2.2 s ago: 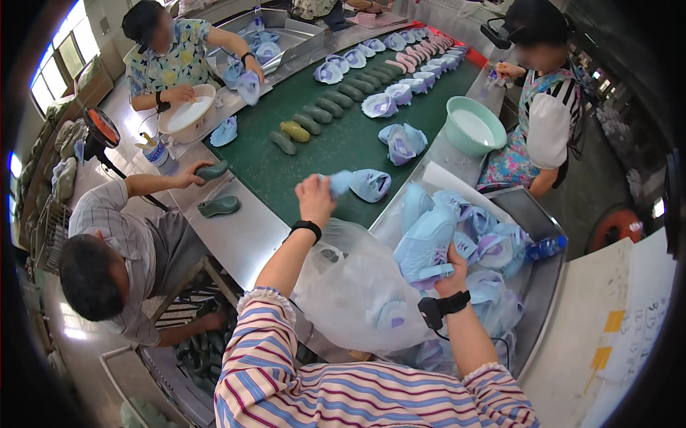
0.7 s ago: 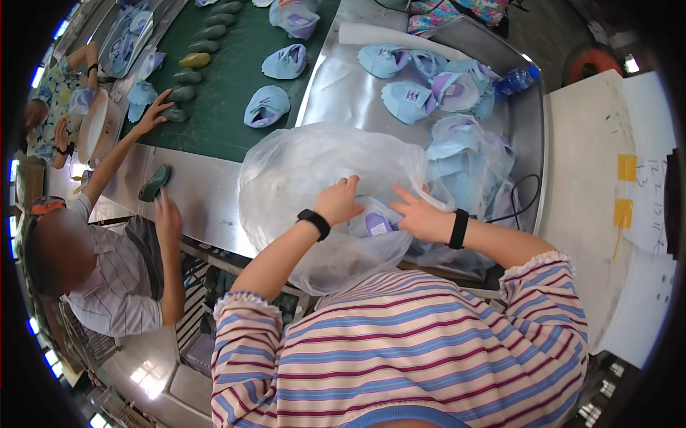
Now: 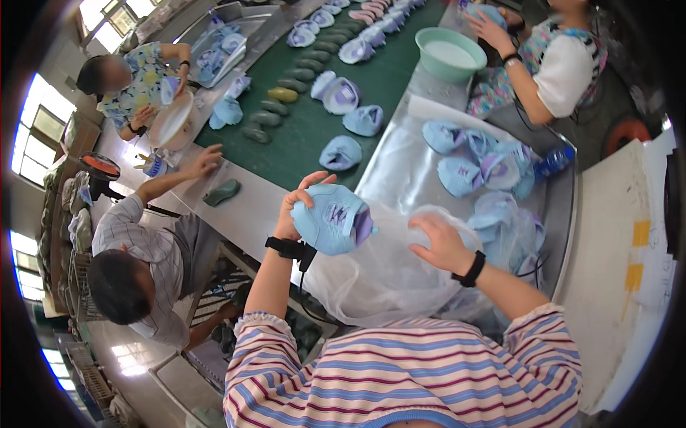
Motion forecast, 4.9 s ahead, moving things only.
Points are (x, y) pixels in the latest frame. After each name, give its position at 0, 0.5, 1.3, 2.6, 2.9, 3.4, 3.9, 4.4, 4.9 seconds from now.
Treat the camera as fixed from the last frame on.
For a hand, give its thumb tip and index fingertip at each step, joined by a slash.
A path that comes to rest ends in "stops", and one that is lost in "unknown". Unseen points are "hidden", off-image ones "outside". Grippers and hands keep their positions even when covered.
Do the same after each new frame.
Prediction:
white translucent plastic bag: (386, 267) (359, 273) (465, 267) outside outside outside outside outside hidden
clear plastic bag of shoe uppers: (504, 241) (504, 241) (504, 241) (504, 241) (504, 241) (504, 241) (504, 241) (493, 244) (393, 224)
light blue shoe upper: (330, 218) (339, 158) hidden hidden hidden hidden hidden hidden hidden
left hand: (316, 206)/(308, 208) (325, 164)/(326, 158) (456, 277)/(461, 248) (516, 417)/(526, 417) outside outside (539, 251)/(551, 235) (518, 228)/(519, 218) (407, 215)/(402, 204)
right hand: (409, 253)/(411, 216) (412, 299)/(396, 299) (486, 318)/(530, 253) outside outside outside outside (523, 269)/(544, 235) (508, 165)/(505, 175)

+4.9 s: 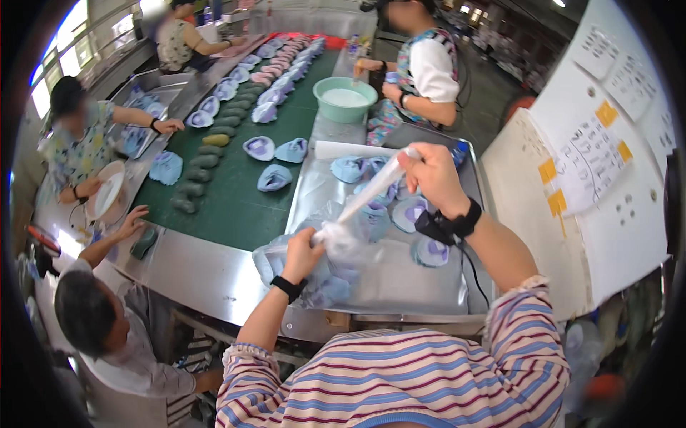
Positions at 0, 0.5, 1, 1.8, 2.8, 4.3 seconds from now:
clear plastic bag of shoe uppers: (316, 262) (313, 256) (311, 240) (314, 259) (315, 268) (307, 271)
left hand: (324, 246)/(317, 237) (296, 249)/(286, 247) (241, 260)/(247, 249) (284, 315)/(288, 313) (261, 301)/(243, 277) (308, 325)/(306, 307)
right hand: (397, 160)/(399, 171) (336, 211)/(338, 207) (371, 160)/(369, 165) (358, 220)/(355, 201) (355, 209)/(348, 196) (340, 254)/(330, 245)

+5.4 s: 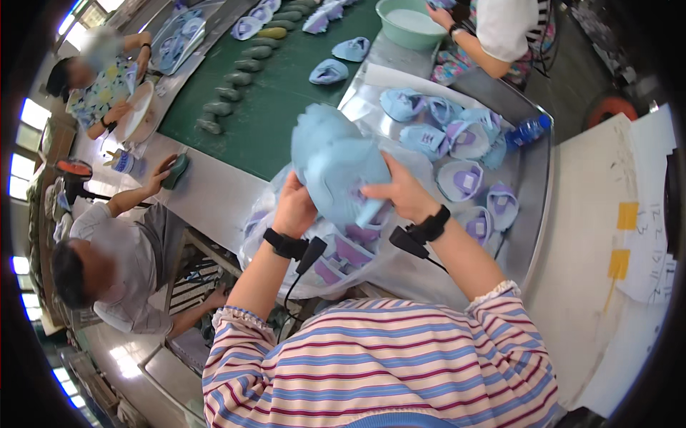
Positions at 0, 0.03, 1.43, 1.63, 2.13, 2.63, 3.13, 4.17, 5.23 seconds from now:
clear plastic bag of shoe uppers: (327, 230) (327, 230) (327, 230) (327, 230) (324, 204) (331, 194) (337, 204) (322, 232) (322, 232)
light blue shoe upper bundle: (322, 139) (317, 133) (276, 132) (241, 124) (190, 96) stops
light blue shoe upper bundle: (352, 182) (348, 173) (430, 121) (429, 110) stops
stack of blue shoe uppers: hidden hidden hidden hidden hidden (380, 172) (379, 186) (311, 154) (324, 139)
light blue shoe upper bundle: hidden hidden hidden hidden hidden hidden hidden (416, 157) (468, 120)
left hand: (312, 179)/(312, 160) (315, 175)/(314, 157) (268, 146)/(264, 134) (232, 128)/(227, 125) (324, 210)/(335, 204) (387, 196)/(371, 153) (364, 196)/(357, 170) (280, 167)/(280, 146) (289, 148)/(306, 137)
right hand: (371, 187)/(363, 154) (363, 183)/(360, 150) (451, 105)/(455, 106) (478, 123)/(484, 116) (376, 217)/(368, 209) (404, 152)/(396, 135) (402, 190)/(386, 169) (432, 139)/(423, 132) (405, 233)/(382, 167)

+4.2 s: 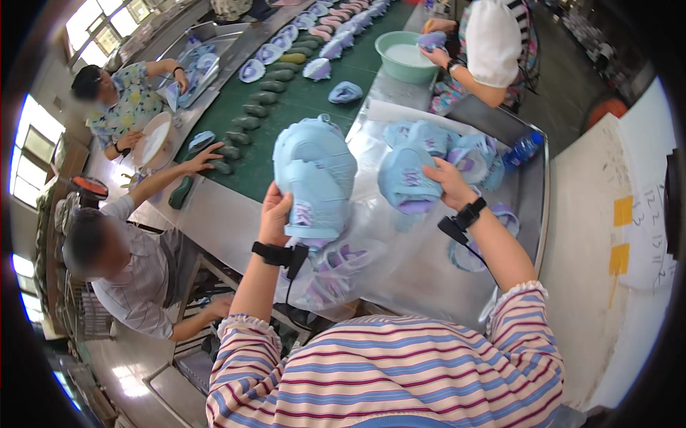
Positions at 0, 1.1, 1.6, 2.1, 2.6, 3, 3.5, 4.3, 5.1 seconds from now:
stack of blue shoe uppers: (315, 180) (329, 169) (344, 218) (307, 180) (286, 170) (287, 167) (296, 151) (301, 130) (301, 130)
light blue shoe upper bundle: (408, 180) (451, 140) (451, 140) hidden hidden hidden hidden hidden hidden
light blue shoe upper bundle: hidden (390, 243) (362, 253) (466, 183) (471, 157) stops
blue and purple shoe uppers: hidden hidden (370, 159) (370, 159) (368, 156) (369, 159) (398, 150) (377, 166) (349, 162)
left hand: (289, 194)/(289, 175) (296, 175)/(312, 166) (319, 227)/(333, 231) (280, 185)/(294, 179) (257, 175)/(269, 167) (258, 170)/(272, 166) (263, 155)/(281, 145) (351, 173)/(383, 178) (289, 181)/(295, 170)
right hand: (426, 164)/(418, 159) (398, 245)/(374, 187) (385, 275)/(375, 252) (485, 189)/(485, 159) (363, 176)/(360, 138) (396, 173)/(390, 172) (431, 155)/(426, 163) (405, 162)/(406, 166) (371, 160)/(347, 152)

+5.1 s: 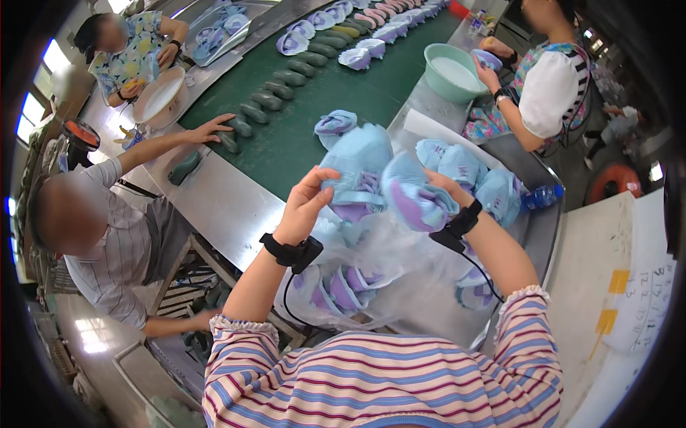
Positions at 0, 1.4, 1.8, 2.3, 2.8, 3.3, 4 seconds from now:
clear plastic bag of shoe uppers: (348, 267) (348, 267) (342, 261) (359, 282) (346, 272) stops
blue and purple shoe uppers: (418, 195) (452, 203) (452, 203) (452, 203) (452, 203) (452, 203) hidden
light blue shoe upper bundle: (357, 171) (214, 107) stops
stack of blue shoe uppers: (348, 287) (348, 287) (352, 276) (336, 261) (357, 193) (371, 230) (370, 190)
left hand: (331, 191)/(339, 178) (324, 298)/(329, 264) (342, 299)/(359, 276) (293, 250)/(323, 221) (333, 217)/(331, 182) (339, 234)/(341, 201) (306, 154)/(306, 164)
right hand: (428, 190)/(395, 169) (412, 214)/(402, 193) (388, 247)/(372, 235) (392, 243)/(386, 228) (383, 236)/(392, 185) (403, 247)/(403, 242) (388, 196)/(385, 163)

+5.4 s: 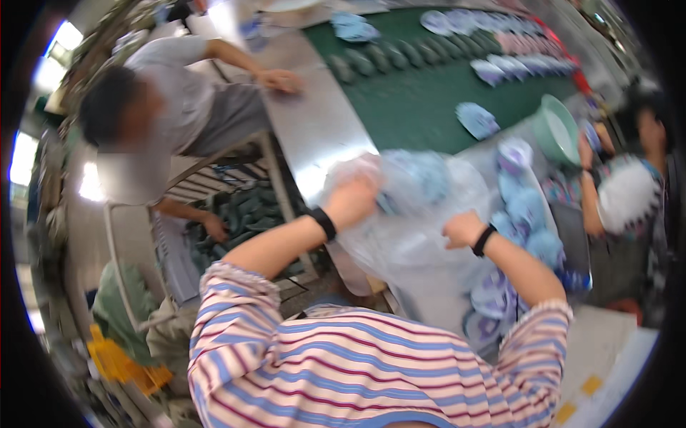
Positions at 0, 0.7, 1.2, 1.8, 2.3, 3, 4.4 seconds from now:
clear plastic bag of shoe uppers: (402, 214) (409, 194) (413, 209) stops
light blue shoe upper bundle: hidden (414, 187) (422, 214) (408, 204) (408, 214) (406, 157) hidden
light blue shoe upper: hidden hidden (389, 258) (394, 244) (423, 256) (431, 210) (402, 213)
left hand: (369, 202)/(377, 185) (418, 176)/(418, 160) (409, 195)/(413, 191) (407, 191)/(408, 186) (396, 205)/(398, 200) (384, 160)/(398, 155) (399, 213)/(397, 203)
right hand: (448, 245)/(451, 239) (455, 165)/(454, 149) (443, 236)/(440, 198) (412, 265)/(411, 249) (444, 237)/(440, 228) (427, 226)/(428, 209) (400, 256)/(408, 218)

